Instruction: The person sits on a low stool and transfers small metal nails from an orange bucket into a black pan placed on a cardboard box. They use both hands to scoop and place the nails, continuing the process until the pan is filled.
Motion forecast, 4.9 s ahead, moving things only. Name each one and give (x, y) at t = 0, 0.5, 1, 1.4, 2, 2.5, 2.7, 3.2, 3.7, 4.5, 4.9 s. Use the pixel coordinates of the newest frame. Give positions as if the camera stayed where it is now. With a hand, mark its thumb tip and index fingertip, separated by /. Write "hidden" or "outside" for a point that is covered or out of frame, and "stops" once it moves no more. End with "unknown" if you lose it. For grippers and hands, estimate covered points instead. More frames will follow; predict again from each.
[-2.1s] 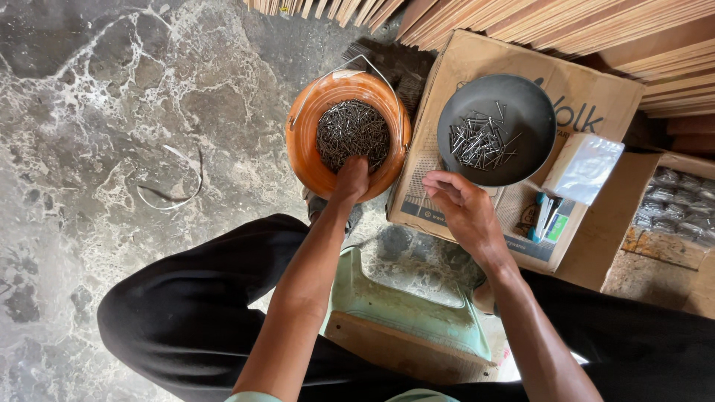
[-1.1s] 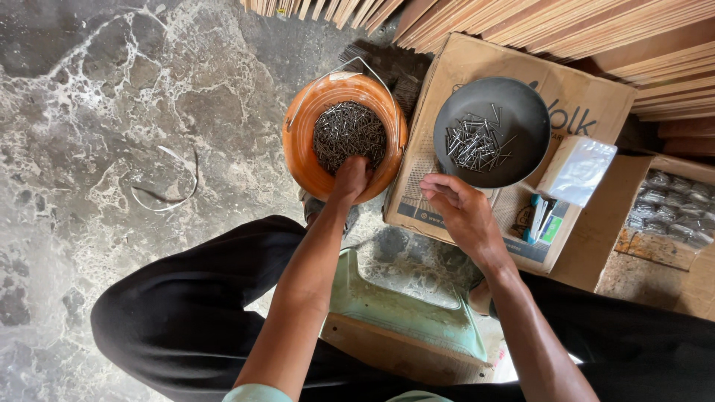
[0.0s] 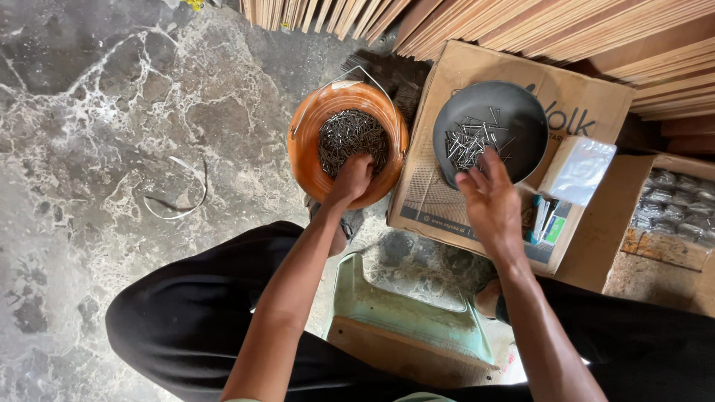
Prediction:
small bunch of metal nails: hidden hidden hidden hidden (364, 166) (462, 178) (475, 181) hidden hidden hidden hidden
left hand: (370, 170)/(374, 165) (368, 182)/(368, 178) (368, 181)/(368, 176) (376, 174)/(371, 171) (373, 169)/(369, 172) (456, 186)/(462, 178) (446, 187)/(449, 170) (364, 180)/(368, 168) (366, 181)/(369, 179) (368, 183)/(367, 175) (371, 181)/(373, 179)
right hand: (459, 180)/(487, 151) (423, 200)/(422, 175) (421, 200)/(420, 179) (420, 200)/(418, 179) (422, 204)/(416, 182) (465, 166)/(449, 164) (491, 163)/(475, 160) (420, 197)/(421, 178) (417, 200)/(412, 183) stops

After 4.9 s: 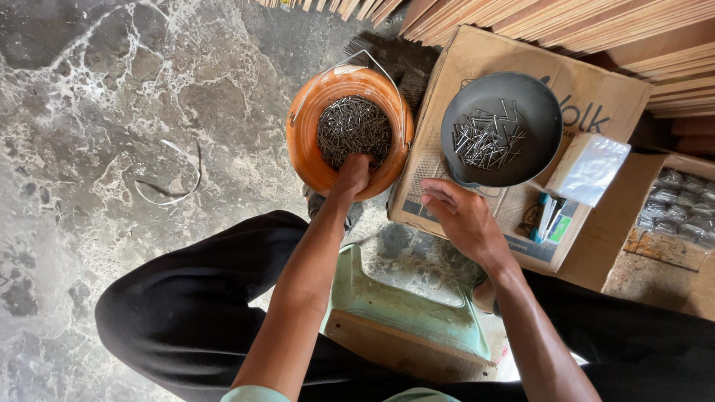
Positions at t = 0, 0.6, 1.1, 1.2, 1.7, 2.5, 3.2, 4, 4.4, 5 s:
small bunch of metal nails: hidden (368, 165) (396, 123) (459, 146) (497, 153) hidden hidden hidden hidden hidden
small bunch of metal nails: hidden hidden hidden hidden hidden hidden (376, 144) (495, 150) hidden hidden
left hand: (373, 169)/(375, 168) (373, 169)/(373, 170) (404, 141)/(408, 138) (442, 153)/(452, 150) (399, 128)/(403, 124) (371, 172)/(373, 174) (382, 145)/(382, 145) (396, 146)/(399, 137) (368, 170)/(370, 161) (373, 174)/(368, 170)
right hand: (427, 201)/(421, 183) (425, 201)/(420, 183) (443, 186)/(445, 165) (473, 168)/(464, 154) (520, 159)/(516, 152) (441, 192)/(441, 166) (445, 192)/(444, 166) (509, 164)/(508, 151) (451, 191)/(455, 160) (442, 189)/(443, 163)

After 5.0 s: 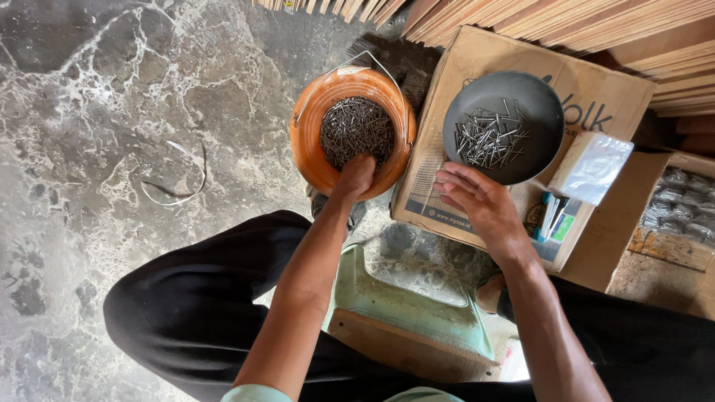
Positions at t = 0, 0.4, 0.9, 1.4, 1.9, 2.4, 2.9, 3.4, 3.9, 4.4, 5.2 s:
small bunch of metal nails: hidden hidden (391, 144) (475, 170) (494, 143) hidden hidden hidden hidden hidden hidden
small bunch of metal nails: hidden hidden hidden hidden hidden hidden (365, 152) (490, 168) (497, 151) hidden hidden
left hand: (376, 174)/(372, 171) (372, 175)/(370, 167) (397, 153)/(400, 148) (478, 179)/(484, 167) (371, 168)/(373, 167) (365, 176)/(367, 171) (376, 162)/(371, 160) (480, 174)/(492, 164) (439, 144)/(447, 136) (367, 171)/(369, 164) (366, 175)/(370, 158)
right hand: (445, 187)/(445, 162) (443, 187)/(443, 166) (447, 187)/(449, 166) (494, 169)/(475, 173) (475, 179)/(493, 148) (441, 191)/(443, 162) (445, 192)/(445, 162) (505, 161)/(474, 161) (520, 163)/(530, 139) (438, 196)/(440, 167) (433, 197)/(429, 175)

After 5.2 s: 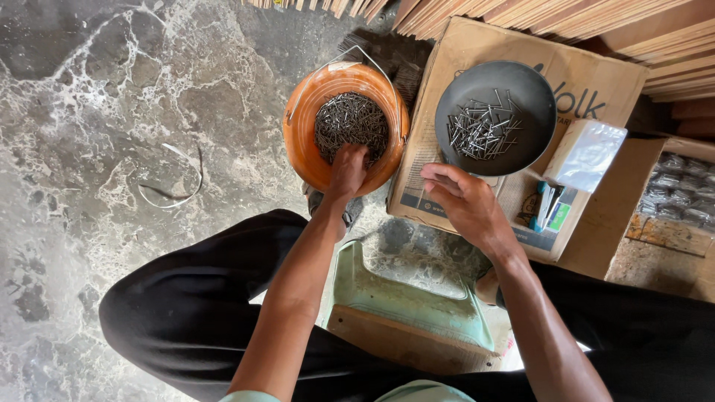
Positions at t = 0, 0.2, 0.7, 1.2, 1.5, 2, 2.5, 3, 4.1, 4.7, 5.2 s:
small bunch of metal nails: hidden (355, 145) (493, 166) (489, 136) hidden hidden hidden hidden hidden hidden hidden
small bunch of metal nails: hidden hidden hidden hidden hidden hidden hidden (359, 153) (365, 145) stops
pinch of metal nails: hidden hidden hidden hidden hidden hidden hidden hidden hidden (476, 138) (502, 133)
left hand: (363, 170)/(366, 153) (365, 157)/(365, 155) (481, 178)/(498, 172) (363, 160)/(369, 153) (366, 167)/(368, 163) (367, 173)/(361, 163) (363, 170)/(359, 171) (365, 163)/(363, 153) (379, 141)/(376, 136) (376, 140)/(370, 120) (378, 144)/(375, 128)
right hand: (427, 187)/(423, 165) (431, 189)/(425, 167) (500, 148)/(487, 147) (492, 157)/(506, 131) (443, 185)/(438, 160) (419, 206)/(404, 179) (418, 212)/(403, 185) (402, 237)/(392, 217) (515, 172)/(516, 157) (465, 152)/(477, 141) (497, 141)/(498, 129)

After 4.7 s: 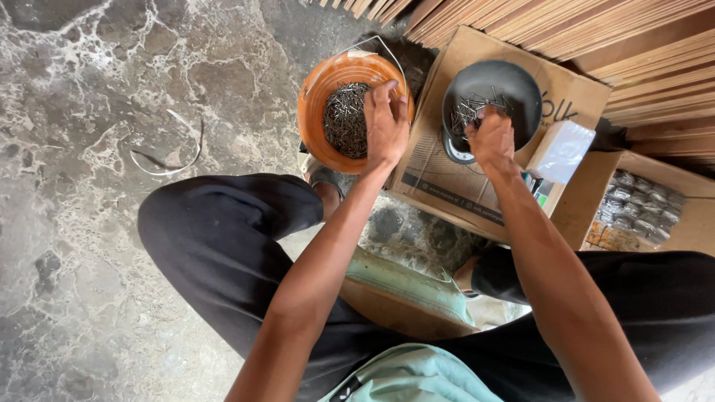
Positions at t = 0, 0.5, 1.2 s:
pinch of metal nails: (478, 118) (499, 119) (496, 107)
right hand: (468, 130)/(479, 122) (495, 125)/(496, 115) (491, 111)/(492, 100)

